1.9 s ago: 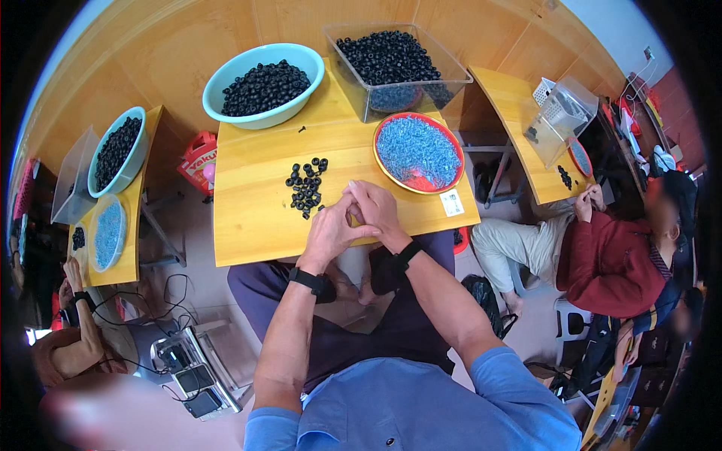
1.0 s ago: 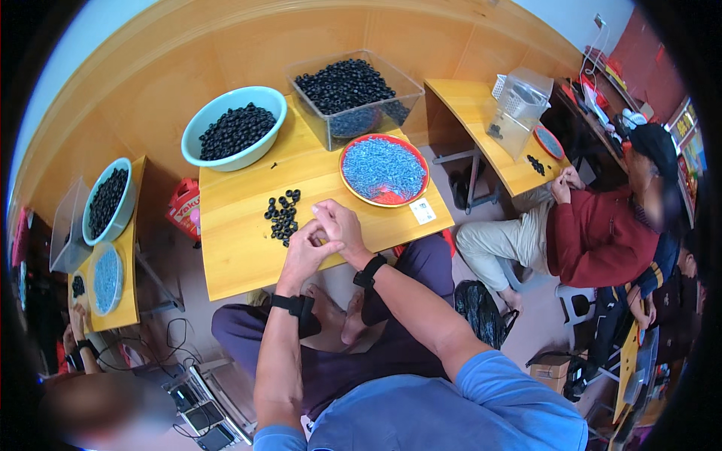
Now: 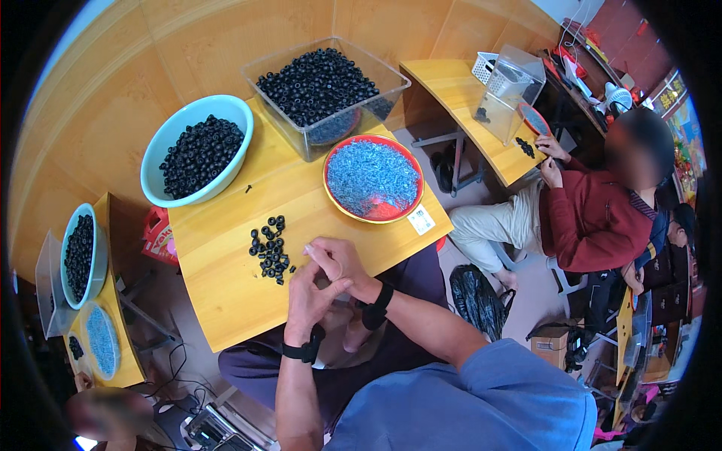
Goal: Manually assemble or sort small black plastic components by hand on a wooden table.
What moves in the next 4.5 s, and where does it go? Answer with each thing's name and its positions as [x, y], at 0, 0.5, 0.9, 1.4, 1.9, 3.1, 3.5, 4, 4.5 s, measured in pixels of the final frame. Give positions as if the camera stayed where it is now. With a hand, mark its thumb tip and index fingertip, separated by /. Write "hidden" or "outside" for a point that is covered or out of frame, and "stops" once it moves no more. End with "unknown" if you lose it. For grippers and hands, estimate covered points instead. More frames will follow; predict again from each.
black plastic wheel: hidden hidden hidden hidden hidden hidden hidden [287, 264] [307, 257]
left hand: [349, 281]/[331, 265] [342, 274]/[337, 271] [312, 264]/[315, 277] [292, 261]/[304, 275] [304, 260]/[313, 272] [286, 271]/[274, 264] [289, 266]/[277, 259] [292, 269]/[282, 262] [310, 263]/[301, 256]
right hand: [308, 248]/[316, 259] [312, 246]/[311, 259] [302, 256]/[304, 256] [311, 259]/[311, 256] [373, 206]/[370, 211] [326, 244]/[322, 237] [326, 244]/[322, 237] [324, 248]/[323, 240] [324, 250]/[323, 244]

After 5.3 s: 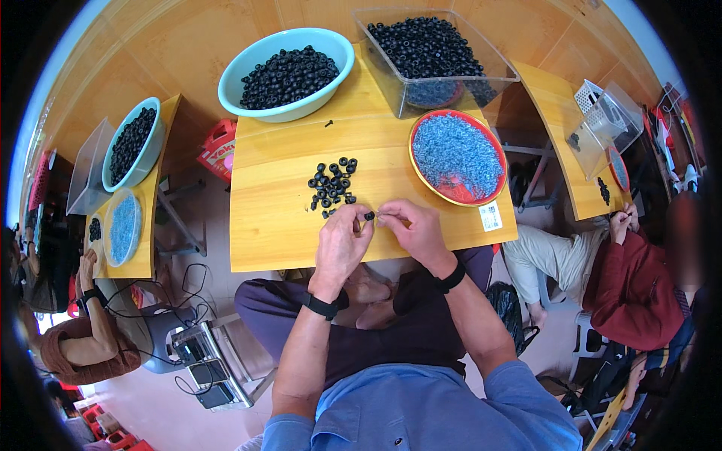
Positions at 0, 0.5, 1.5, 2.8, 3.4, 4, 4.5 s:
black plastic wheel: [369, 215] [373, 217] [370, 213] [357, 203] [366, 212] stops
small black plastic peg: hidden hidden hidden [372, 196] [374, 208] stops
left hand: [370, 222]/[365, 211] [373, 227]/[369, 213] [373, 221]/[368, 208] [360, 209]/[355, 200] [368, 217]/[363, 206] stops
right hand: [383, 217]/[383, 212] [379, 222]/[384, 217] [388, 200]/[390, 196] [377, 201]/[374, 194] [380, 211]/[379, 203] stops

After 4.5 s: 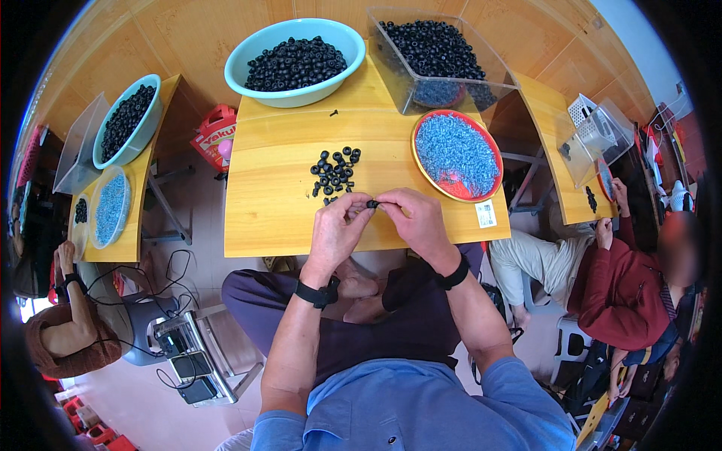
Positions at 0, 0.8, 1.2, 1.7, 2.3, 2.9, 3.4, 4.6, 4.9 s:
black plastic wheel: [372, 204] [373, 204] [371, 205] [370, 206] [361, 201] [365, 205] [365, 208] [369, 219] hidden
right hand: [386, 204]/[383, 196] [383, 204]/[382, 197] [383, 206]/[380, 199] [380, 202]/[378, 199] [371, 200]/[366, 195] [375, 201]/[376, 195] [370, 211]/[374, 205] [367, 214]/[375, 209] [373, 211]/[380, 202]

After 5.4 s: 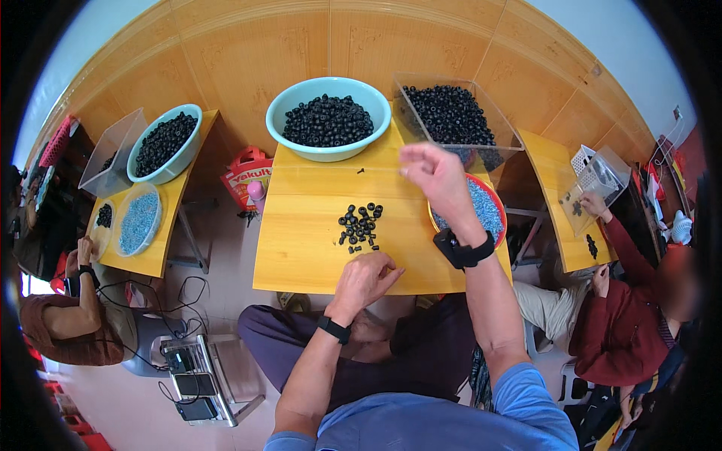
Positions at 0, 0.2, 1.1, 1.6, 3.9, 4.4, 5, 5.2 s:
black plastic wheel: [377, 214] [377, 214] [382, 252] [386, 257] hidden [381, 255] stops
left hand: [400, 270]/[388, 267] [400, 273]/[389, 273] [381, 261]/[377, 247] [381, 264]/[380, 253] unknown
right hand: [405, 171]/[402, 152] [394, 218]/[389, 207] [382, 255]/[386, 249] [394, 259]/[394, 255] [464, 242]/[464, 242] [423, 252]/[424, 248] [385, 264]/[385, 258] [390, 260]/[388, 253]

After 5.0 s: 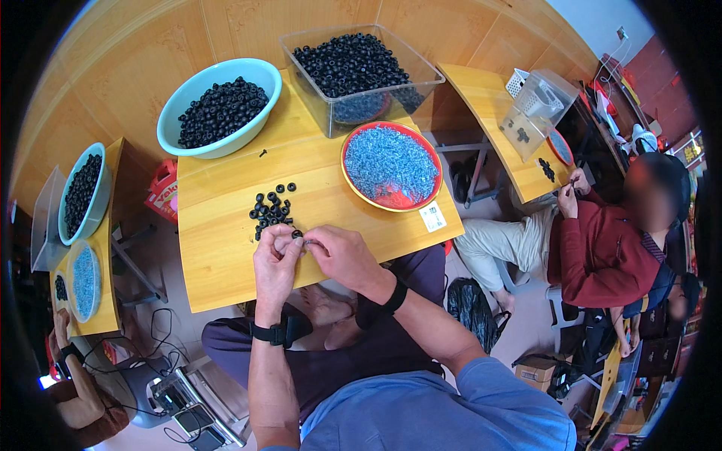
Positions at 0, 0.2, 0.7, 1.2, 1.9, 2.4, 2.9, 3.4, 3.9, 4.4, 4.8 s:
black plastic wheel: [297, 235] [297, 234] [299, 236] [302, 236] [303, 234] [290, 230] [313, 237] [315, 238] [260, 233] [274, 230] [280, 227]
tiny translucent blue pin: [305, 240] [306, 236] [308, 237] [309, 238] [312, 234] [319, 233] [320, 236] hidden hidden hidden hidden
left hand: [298, 238]/[291, 230] [299, 239]/[292, 230] [301, 240]/[296, 231] [303, 242]/[297, 233] [304, 240]/[299, 231] [292, 236]/[285, 229] [314, 243]/[307, 234] [316, 244]/[310, 233] [267, 234]/[256, 231] [278, 233]/[267, 229] [285, 230]/[275, 226]
right hand: [310, 245]/[309, 238] [315, 239]/[311, 232] [314, 238]/[311, 232] [313, 241]/[315, 235] [319, 238]/[318, 230] [324, 229]/[322, 225] [327, 231]/[324, 227] [322, 237]/[321, 231] [313, 223]/[312, 220] [305, 227]/[303, 226] [304, 232]/[302, 227]

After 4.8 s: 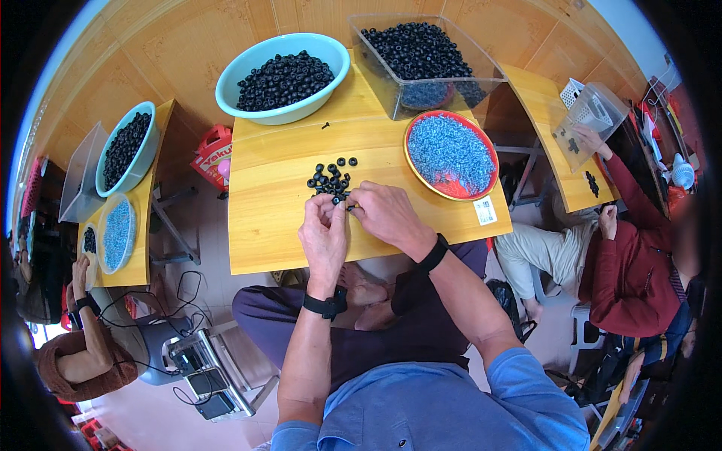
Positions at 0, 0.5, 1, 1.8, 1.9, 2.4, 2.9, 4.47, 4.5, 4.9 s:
black plastic wheel: [336, 200] [344, 201] [351, 205] [359, 209] stops
small black plastic peg: [351, 207] [355, 203] [360, 204] [367, 207] [367, 207] hidden hidden hidden hidden hidden
left hand: [341, 204]/[331, 198] [346, 205]/[339, 200] [354, 210]/[347, 204] [361, 214]/[355, 204] stops
right hand: [359, 208]/[357, 203] [360, 205]/[361, 199] [364, 204]/[363, 203] [372, 210]/[368, 202] stops

